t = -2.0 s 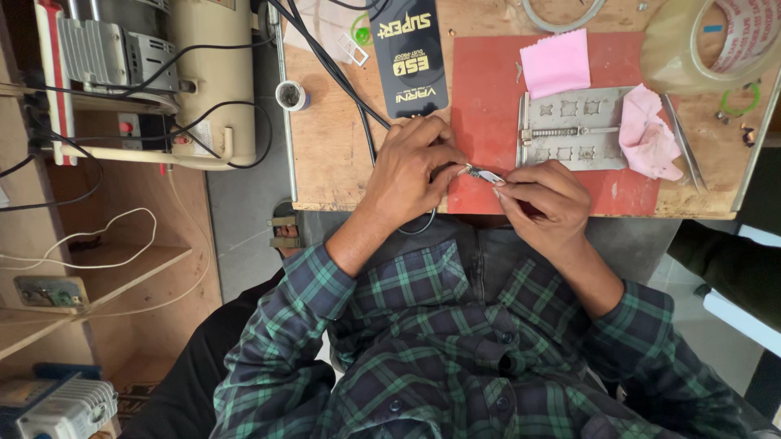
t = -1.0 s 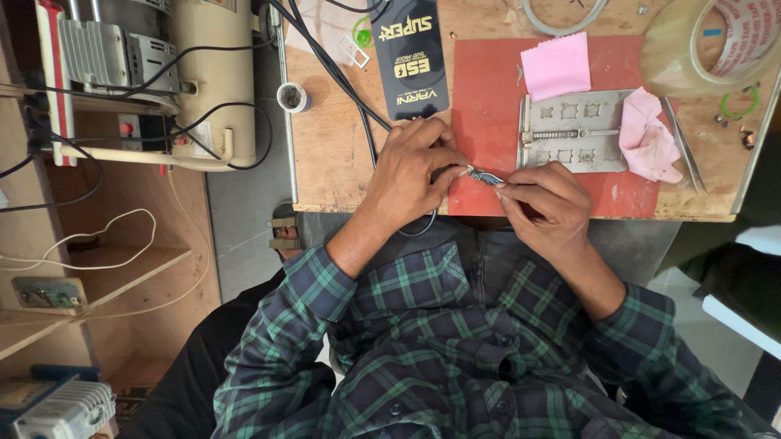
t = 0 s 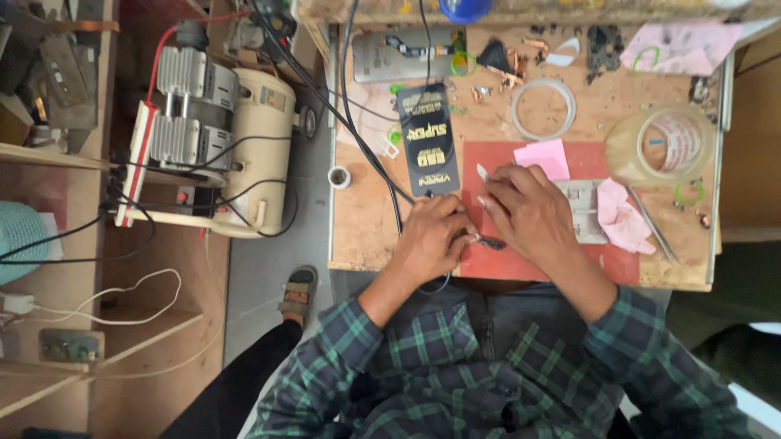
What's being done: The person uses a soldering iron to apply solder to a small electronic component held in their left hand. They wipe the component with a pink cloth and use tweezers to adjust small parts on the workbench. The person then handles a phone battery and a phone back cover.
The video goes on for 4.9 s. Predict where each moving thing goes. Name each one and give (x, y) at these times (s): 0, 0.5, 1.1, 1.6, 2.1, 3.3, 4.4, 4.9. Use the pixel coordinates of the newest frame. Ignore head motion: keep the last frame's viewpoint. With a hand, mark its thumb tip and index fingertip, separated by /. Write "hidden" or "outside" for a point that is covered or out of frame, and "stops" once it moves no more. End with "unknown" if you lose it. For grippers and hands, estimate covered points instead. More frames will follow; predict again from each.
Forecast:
small black circuit board: (491, 243) (489, 243) (491, 248) (498, 230) (506, 210) (489, 235) stops
scalpel blade: (483, 173) (490, 191) stops
blue soldering iron: hidden hidden hidden hidden (624, 317) (540, 278) stops
left hand: (471, 241)/(470, 233) (468, 240)/(469, 231) (470, 246)/(473, 238) (552, 307)/(565, 305) (484, 206)/(483, 200) (480, 220)/(476, 217) stops
right hand: (485, 199)/(487, 182) outside (591, 96)/(608, 79) (699, 297)/(717, 283) (607, 313)/(622, 301) (532, 275)/(538, 265) stops

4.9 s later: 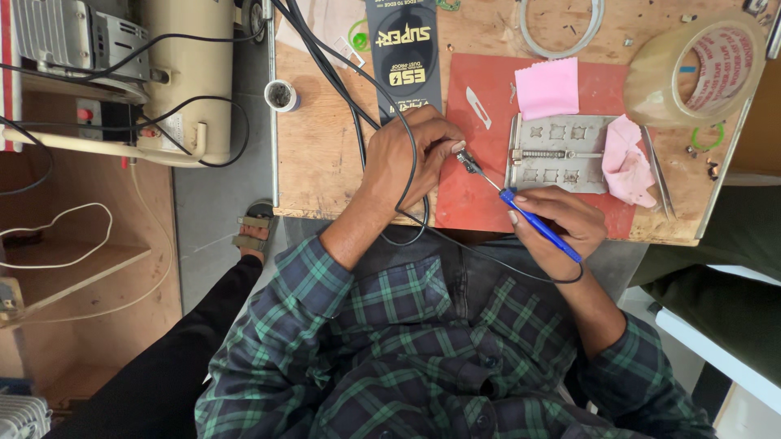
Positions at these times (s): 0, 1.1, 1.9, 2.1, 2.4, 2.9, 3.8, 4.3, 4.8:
blue soldering iron: (524, 211) (524, 211) (526, 211) (528, 211) (528, 212) (531, 208) (617, 167) (322, 118) (271, 49)
left hand: (460, 145)/(457, 138) (461, 144)/(458, 137) (462, 145)/(459, 138) (460, 145)/(459, 138) (461, 144)/(458, 139) (462, 143)/(459, 138) (458, 148)/(459, 140) (442, 135)/(440, 90) (462, 146)/(451, 122)
right hand: (514, 208)/(520, 197) (516, 209)/(523, 196) (516, 208)/(523, 195) (518, 207)/(523, 195) (517, 207)/(523, 195) (524, 208)/(530, 196) (606, 183)/(612, 147) (266, 125)/(281, 108) (244, 67)/(265, 64)

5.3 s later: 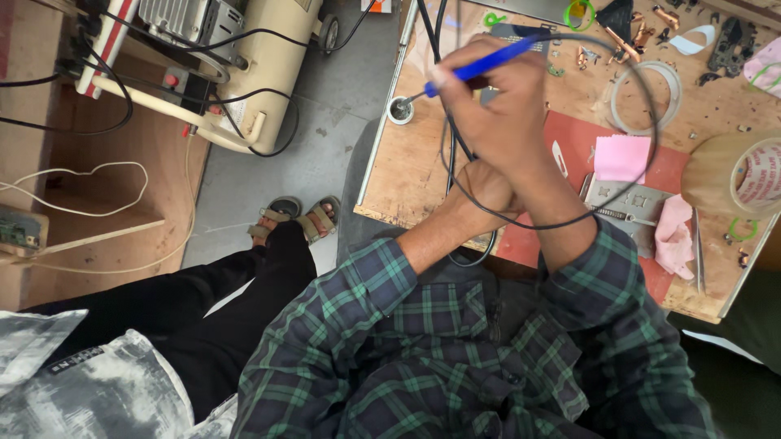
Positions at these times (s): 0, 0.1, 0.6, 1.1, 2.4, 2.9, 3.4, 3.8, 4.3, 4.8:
blue soldering iron: (461, 73) (496, 69) (599, 86) (717, 182) (593, 275) stops
left hand: (525, 198)/(523, 183) (529, 188)/(525, 178) (540, 194)/(540, 186) (543, 195)/(540, 189) (537, 207)/(534, 201) stops
right hand: (437, 72)/(443, 78) (477, 57)/(477, 67) (621, 63)/(590, 86) (746, 183)/(711, 171) (578, 262)/(586, 257) stops

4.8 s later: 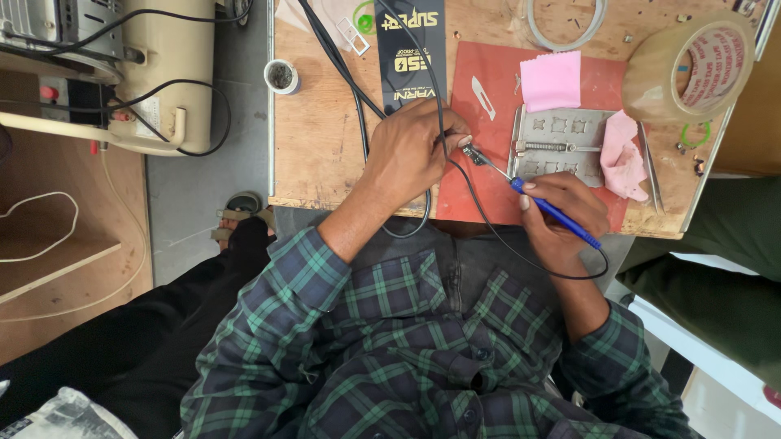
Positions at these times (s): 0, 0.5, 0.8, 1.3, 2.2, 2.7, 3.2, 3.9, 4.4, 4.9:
small black circuit board: (473, 155) (471, 150) (533, 145) (721, 176) (712, 175) (691, 178) (528, 184) (473, 189) (482, 192) (487, 177)
blue soldering iron: (538, 201) (545, 211) (524, 231) (552, 224) (530, 243) (560, 245) (692, 163) outside outside outside
metal tweezers: (653, 167) (653, 167) (653, 167) (653, 167) (653, 167) (653, 167) (633, 150) (748, 54) (757, 44) (767, 34)
left hand: (465, 136)/(462, 133) (460, 135)/(455, 130) (489, 133)/(489, 125) (642, 185)/(643, 167) (637, 189)/(626, 173) (615, 182)/(606, 170) (483, 176)/(449, 103) (463, 178)/(467, 146) (457, 173)/(454, 139) (461, 164)/(448, 140)
right hand: (522, 191)/(528, 184) (534, 199)/(545, 194) (515, 217)/(525, 216) (539, 211)/(552, 205) (519, 229)/(529, 229) (546, 230)/(562, 226) (631, 172)/(653, 159) (689, 19)/(740, 19) unknown

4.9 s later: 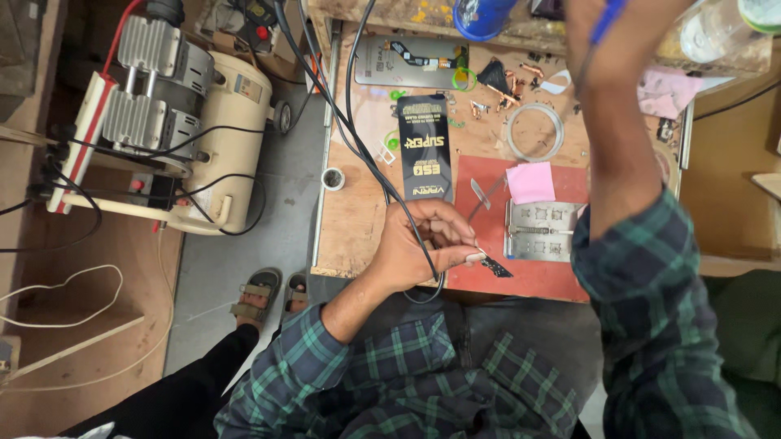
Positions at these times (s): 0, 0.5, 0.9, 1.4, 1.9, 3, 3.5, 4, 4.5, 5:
small black circuit board: (495, 266) (477, 215) (488, 224) (489, 226) (491, 226) (470, 290) (469, 288) (482, 292) (455, 234) (453, 229)
blue soldering iron: (707, 168) (701, 162) (639, 214) (650, 222) (652, 226) (622, 237) (722, 349) (720, 331) (633, 300) (528, 255)
metal tweezers: (672, 189) (668, 183) (583, 237) (587, 244) (587, 250) hidden (604, 263) stops
left hand: (475, 255)/(465, 238) (449, 213)/(438, 195) (455, 219)/(447, 199) (455, 221)/(450, 214) (454, 222)/(449, 215) (472, 270)/(472, 262) (476, 274)/(474, 265) (483, 272)/(480, 267) (446, 233)/(431, 232) (503, 317)/(492, 299)

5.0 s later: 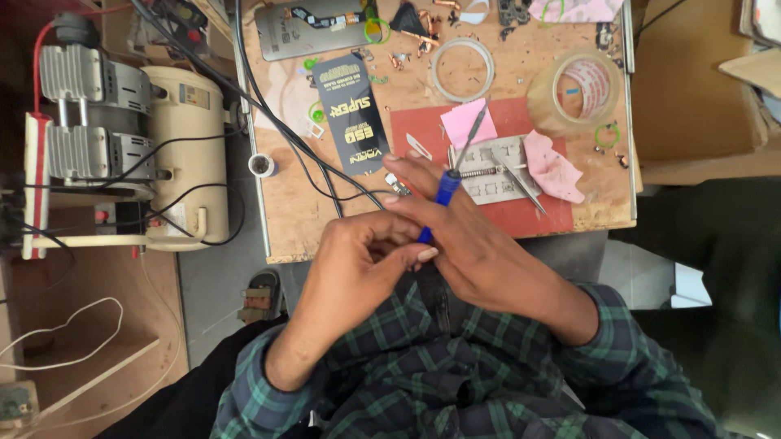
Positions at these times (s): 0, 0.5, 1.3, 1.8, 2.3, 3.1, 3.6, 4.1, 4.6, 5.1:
scalpel blade: (419, 146) (422, 149) (489, 197) (466, 229) (451, 233) (445, 240) (466, 215) (450, 231) (444, 246) (465, 213)
blue soldering iron: (445, 190) (229, 252) (404, 254) (410, 272) stops
left hand: (435, 258)/(426, 243) (232, 316)/(219, 293) (382, 280)/(367, 282) (390, 297)/(379, 299) (392, 297)/(381, 301) (391, 301)/(380, 305) (391, 300)/(376, 305) (386, 298)/(374, 304) (388, 300)/(376, 306) (393, 305)/(377, 311)
right hand: (424, 253)/(402, 209) (430, 165)/(432, 153) (496, 197)/(495, 190) (464, 236)/(467, 232) (463, 232)/(472, 236) (460, 234)/(465, 232) (461, 233)/(465, 234) (458, 230)/(464, 235) (458, 239)/(463, 237) (465, 238)/(465, 233)

